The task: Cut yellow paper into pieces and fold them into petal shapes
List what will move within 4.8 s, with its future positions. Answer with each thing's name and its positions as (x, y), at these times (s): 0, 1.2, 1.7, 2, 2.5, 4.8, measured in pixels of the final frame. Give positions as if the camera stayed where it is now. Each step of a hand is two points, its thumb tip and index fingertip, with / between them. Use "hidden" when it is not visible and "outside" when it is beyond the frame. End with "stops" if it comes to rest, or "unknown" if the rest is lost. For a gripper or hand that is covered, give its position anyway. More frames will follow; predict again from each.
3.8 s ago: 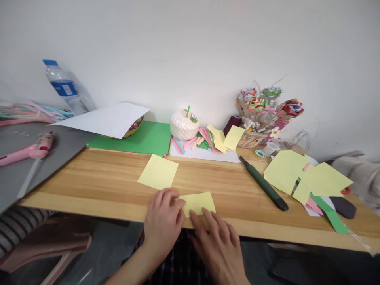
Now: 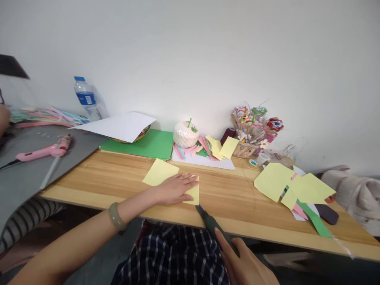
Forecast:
yellow paper sheet: (191, 190) (192, 190) (206, 153) (221, 152) stops
yellow paper sheet: (160, 173) (160, 173) (160, 173) (160, 173) (166, 181) (195, 191)
dark green craft knife: (216, 230) (233, 187) (259, 190) (255, 191) (254, 186) (260, 196)
left hand: (194, 199)/(201, 182) (193, 187)/(198, 176) (206, 151)/(208, 149) (217, 159)/(221, 147) (172, 212)/(171, 191) (180, 193)/(182, 192)
right hand: (234, 257)/(218, 231) (238, 196)/(235, 184) (261, 200)/(260, 188) (260, 201)/(258, 189) (257, 193)/(259, 185) unknown

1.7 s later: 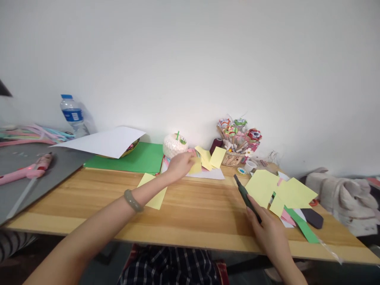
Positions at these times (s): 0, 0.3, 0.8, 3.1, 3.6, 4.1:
yellow paper sheet: (195, 164) (209, 162) stops
yellow paper sheet: (153, 191) (153, 191) (153, 196) (184, 201) stops
left hand: (193, 162)/(196, 160) (205, 169)/(208, 157) (160, 231)/(159, 207) (168, 209)/(171, 207) (168, 209)/(172, 209) (168, 208)/(172, 210)
right hand: (249, 209)/(247, 197) (248, 210)/(246, 198) (245, 202)/(246, 193) unknown

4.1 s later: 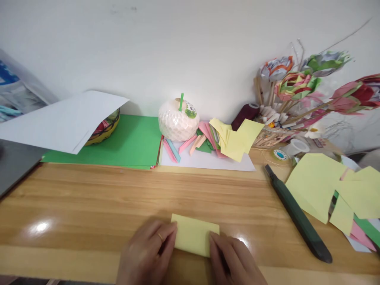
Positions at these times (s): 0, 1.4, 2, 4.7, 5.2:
yellow paper sheet: (195, 235) (195, 234) (185, 229) (185, 206) hidden
left hand: (170, 230)/(177, 228) (180, 227)/(189, 221) (144, 254)/(172, 246) (186, 218)/(191, 188) unknown
right hand: (215, 243)/(211, 234) outside/(220, 255) outside/(220, 260) unknown

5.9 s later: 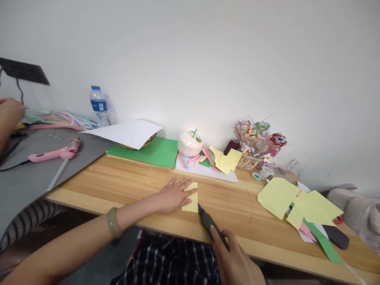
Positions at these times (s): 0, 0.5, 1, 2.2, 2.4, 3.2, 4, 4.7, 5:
yellow paper sheet: hidden (191, 197) (191, 198) (224, 163) (222, 164) (219, 158) (218, 161) stops
dark green craft knife: (213, 226) (211, 210) (239, 190) (270, 203) stops
small yellow paper rectangle: (234, 158) (234, 158) (234, 158) (238, 159) (237, 159) (235, 158) (207, 187) (202, 181) (201, 180)
right hand: (226, 251)/(211, 228) (215, 220)/(208, 205) (243, 203)/(242, 192) (238, 162)/(240, 154) unknown

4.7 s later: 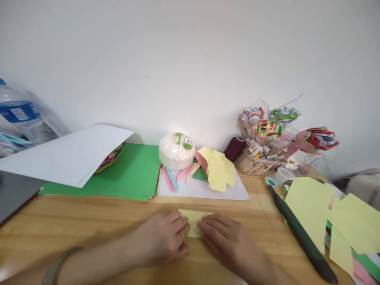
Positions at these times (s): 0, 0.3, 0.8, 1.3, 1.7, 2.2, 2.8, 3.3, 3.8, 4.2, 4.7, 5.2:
small yellow paper rectangle: (195, 222) (194, 219) (197, 217) (196, 217) (196, 216) (196, 215) (198, 215) (197, 216) (199, 218) (195, 222) (189, 223) (198, 227)
right hand: (205, 238)/(197, 227) (204, 235)/(197, 222) (212, 225)/(207, 230) (211, 219)/(211, 211) (211, 216)/(216, 219) (210, 215)/(215, 222) (215, 220)/(210, 217) (218, 236)/(204, 221) (227, 228)/(213, 224) (217, 234)/(206, 229) (218, 237)/(205, 228) (204, 232)/(194, 216)

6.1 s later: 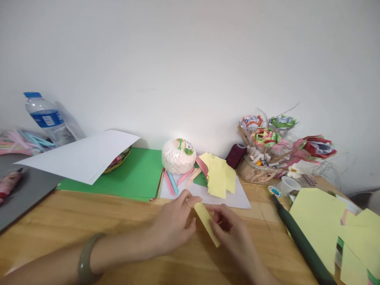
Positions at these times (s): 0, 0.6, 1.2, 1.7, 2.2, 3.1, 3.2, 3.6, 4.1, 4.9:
small yellow paper rectangle: (207, 223) (202, 211) (196, 221) (197, 217) (195, 215) (200, 221) (203, 222) (204, 235) (201, 250) (202, 251)
left hand: (193, 220)/(202, 206) (194, 215)/(195, 216) (178, 232)/(184, 236) (177, 245)/(179, 243) (179, 247)/(183, 241) (181, 240)/(183, 233) (180, 238)/(183, 231) (182, 238)/(190, 229) (178, 239)/(190, 229) (177, 238)/(190, 231)
right hand: (210, 218)/(204, 210) (204, 231)/(193, 219) (202, 232)/(199, 237) (195, 237)/(194, 244) (196, 227)/(196, 236) (199, 250)/(189, 244) (197, 257)/(187, 244) (204, 223)/(197, 224) (200, 225)/(201, 236) (202, 223)/(200, 228)

